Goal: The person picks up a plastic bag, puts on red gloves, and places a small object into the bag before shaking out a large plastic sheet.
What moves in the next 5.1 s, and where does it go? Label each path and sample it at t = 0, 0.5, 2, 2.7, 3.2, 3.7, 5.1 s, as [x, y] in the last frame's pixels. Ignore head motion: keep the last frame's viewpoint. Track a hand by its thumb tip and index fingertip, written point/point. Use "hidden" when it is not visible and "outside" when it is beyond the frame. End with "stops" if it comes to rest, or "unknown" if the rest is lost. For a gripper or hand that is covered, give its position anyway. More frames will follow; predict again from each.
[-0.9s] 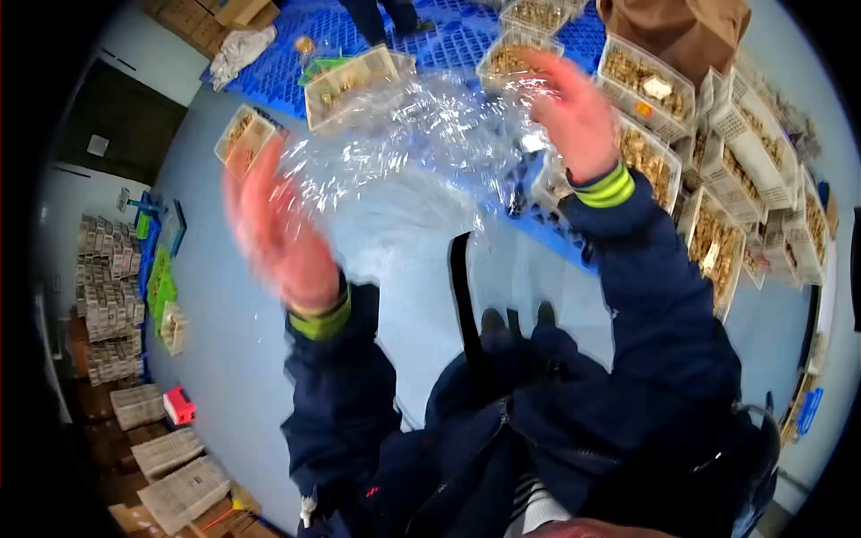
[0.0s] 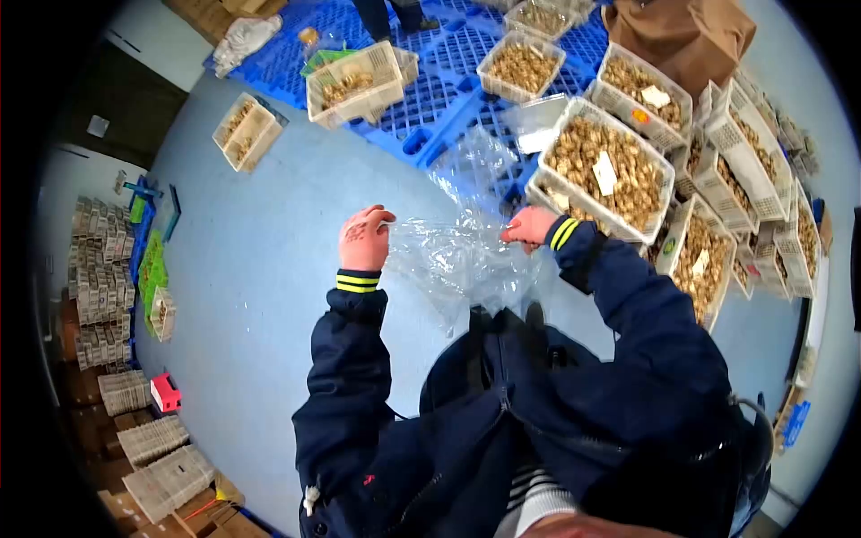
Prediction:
large clear plastic bag: [457, 266] [447, 225] [467, 249] [462, 248] [468, 252] [478, 276] [457, 199]
left hand: [380, 235]/[383, 228] [409, 228]/[403, 230] [399, 285]/[406, 276] [407, 215]/[402, 196] [410, 247]/[407, 228] [442, 301]/[447, 292] [361, 245]/[344, 240]
right hand: [502, 243]/[509, 245] [495, 203]/[485, 203] [521, 133]/[522, 131] [506, 242]/[508, 188] [553, 221]/[557, 215] [538, 279]/[540, 273] [576, 177]/[564, 172]

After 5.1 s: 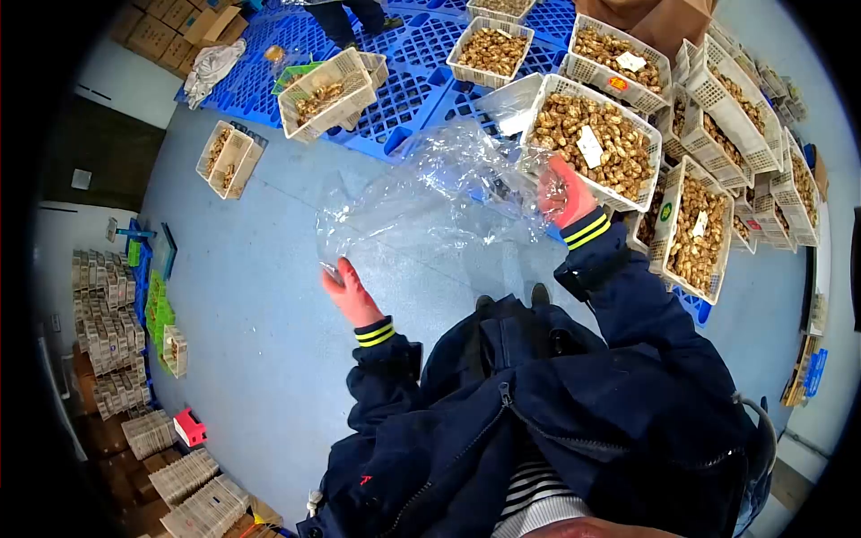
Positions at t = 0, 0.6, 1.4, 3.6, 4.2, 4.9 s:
large clear plastic bag: [437, 199] [479, 199] [469, 230] [474, 268] [496, 248] [724, 241]
left hand: [350, 260]/[333, 256] [396, 219]/[400, 217] [355, 258]/[380, 266] [390, 277]/[389, 262] [409, 247]/[408, 238] [592, 259]/[556, 203]
right hand: [556, 158]/[543, 155] [596, 196]/[594, 199] [576, 119]/[575, 114] [541, 227]/[533, 217] [575, 219]/[573, 212] [770, 298]/[784, 276]

